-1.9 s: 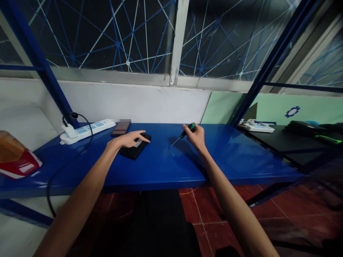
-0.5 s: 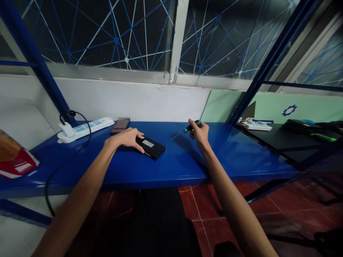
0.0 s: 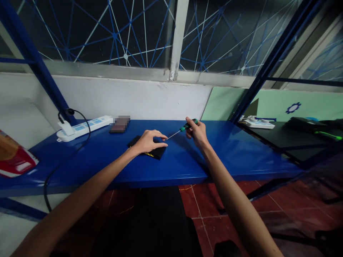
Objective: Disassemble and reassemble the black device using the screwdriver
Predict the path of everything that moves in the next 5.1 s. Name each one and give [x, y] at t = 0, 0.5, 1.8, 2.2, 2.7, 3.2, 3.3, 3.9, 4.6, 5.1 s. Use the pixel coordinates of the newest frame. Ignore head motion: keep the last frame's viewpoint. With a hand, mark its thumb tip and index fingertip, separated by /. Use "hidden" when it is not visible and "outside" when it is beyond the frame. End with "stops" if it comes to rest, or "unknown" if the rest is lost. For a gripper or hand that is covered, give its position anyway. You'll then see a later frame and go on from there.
black rectangular device: [148, 148] [149, 147] [148, 139] [149, 139] [149, 140] [146, 139] [146, 138] [143, 143] stops
green and black screwdriver: [183, 129] [182, 129] [186, 126] [184, 125] [183, 126] [180, 129] [179, 130] [177, 135] [176, 136] [179, 136]
left hand: [168, 144]/[168, 140] [167, 142]/[167, 143] [159, 144]/[164, 128] [160, 146]/[164, 130] [160, 147]/[164, 130] [160, 145]/[161, 130] [160, 145]/[161, 131] [159, 152]/[160, 137] stops
right hand: [187, 117]/[192, 126] [186, 118]/[191, 126] [193, 115]/[193, 122] [191, 116]/[191, 121] [188, 118]/[190, 123] [183, 130]/[186, 125] [182, 132]/[185, 127] [179, 131]/[184, 134] [178, 134]/[184, 135] [178, 134]/[185, 135]

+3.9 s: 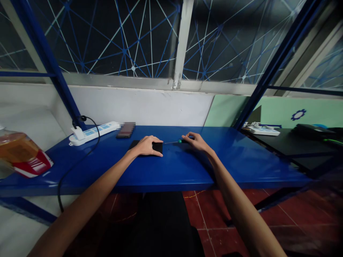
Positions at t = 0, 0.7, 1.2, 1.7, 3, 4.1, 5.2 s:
green and black screwdriver: [180, 141] [179, 142] [182, 141] [180, 141] [179, 141] [178, 142] [190, 136]
right hand: [182, 137]/[187, 140] [182, 140]/[187, 141] [182, 140]/[188, 141] [183, 137]/[188, 141] [181, 139]/[188, 140] [180, 139]/[188, 144] [192, 126]/[196, 132]

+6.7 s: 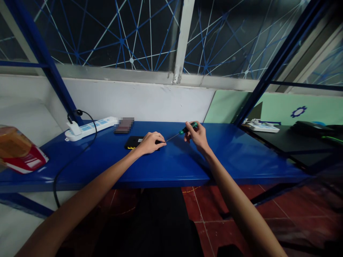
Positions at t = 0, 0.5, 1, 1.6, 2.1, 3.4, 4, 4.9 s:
black rectangular device: [142, 143] [142, 143] [144, 143] [148, 137] [149, 137] [144, 140] stops
green and black screwdriver: [182, 132] [182, 132] [187, 129] [182, 131] [182, 130] [176, 141] stops
left hand: [166, 144]/[166, 145] [166, 143]/[166, 144] [162, 146]/[165, 135] [158, 142]/[162, 128] [158, 142]/[163, 130] [157, 145]/[160, 135] stops
right hand: [187, 123]/[189, 127] [186, 124]/[188, 126] [193, 120]/[195, 122] [189, 122]/[190, 123] [189, 121]/[189, 123] [178, 139]/[183, 140] [179, 140]/[183, 140] [177, 142]/[182, 140]

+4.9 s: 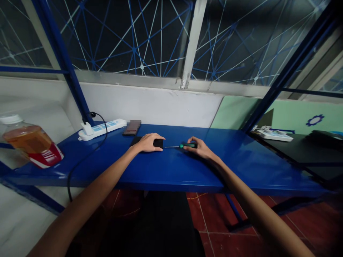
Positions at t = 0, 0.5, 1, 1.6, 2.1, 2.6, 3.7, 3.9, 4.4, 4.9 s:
right hand: [184, 147]/[188, 144] [183, 149]/[188, 147] [184, 148]/[188, 147] [184, 148]/[190, 150] [185, 146]/[191, 150] [185, 147]/[190, 150] [184, 149]/[188, 152] [184, 146]/[190, 154] [183, 150]/[189, 154] [188, 140]/[196, 150]

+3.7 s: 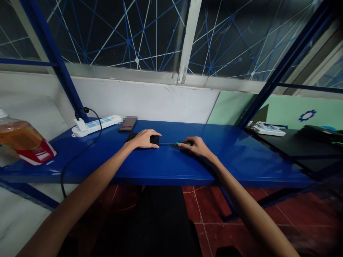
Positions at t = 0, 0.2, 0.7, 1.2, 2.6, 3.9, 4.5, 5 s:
green and black screwdriver: [177, 144] [177, 144] [177, 145] [182, 138] [181, 142] stops
left hand: [159, 147]/[163, 136] [160, 147]/[163, 136] [160, 147]/[162, 137] [160, 150]/[165, 132] [161, 152]/[167, 140] [163, 153]/[167, 139] stops
right hand: [180, 144]/[184, 147] [180, 142]/[186, 149] [179, 145]/[185, 149] [184, 136]/[192, 145] [182, 142]/[188, 145] [181, 144]/[184, 146] [180, 145]/[184, 145] [180, 147]/[185, 145]

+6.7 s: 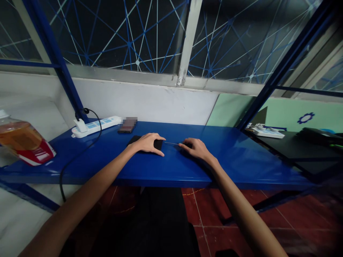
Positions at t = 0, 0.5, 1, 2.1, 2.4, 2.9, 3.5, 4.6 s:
green and black screwdriver: [180, 145] [179, 145] [179, 145] [183, 143] [184, 141] [184, 141] [175, 151] [177, 150]
left hand: [164, 156]/[167, 140] [164, 156]/[166, 142] [164, 156]/[166, 141] [168, 153]/[169, 142] [167, 152]/[168, 139] [157, 152]/[163, 138] stops
right hand: [180, 145]/[183, 148] [178, 148]/[183, 147] [179, 144]/[184, 148] [182, 141]/[187, 146] [184, 140]/[188, 145] [182, 140]/[188, 147] [175, 150]/[184, 157] [179, 153]/[183, 151]

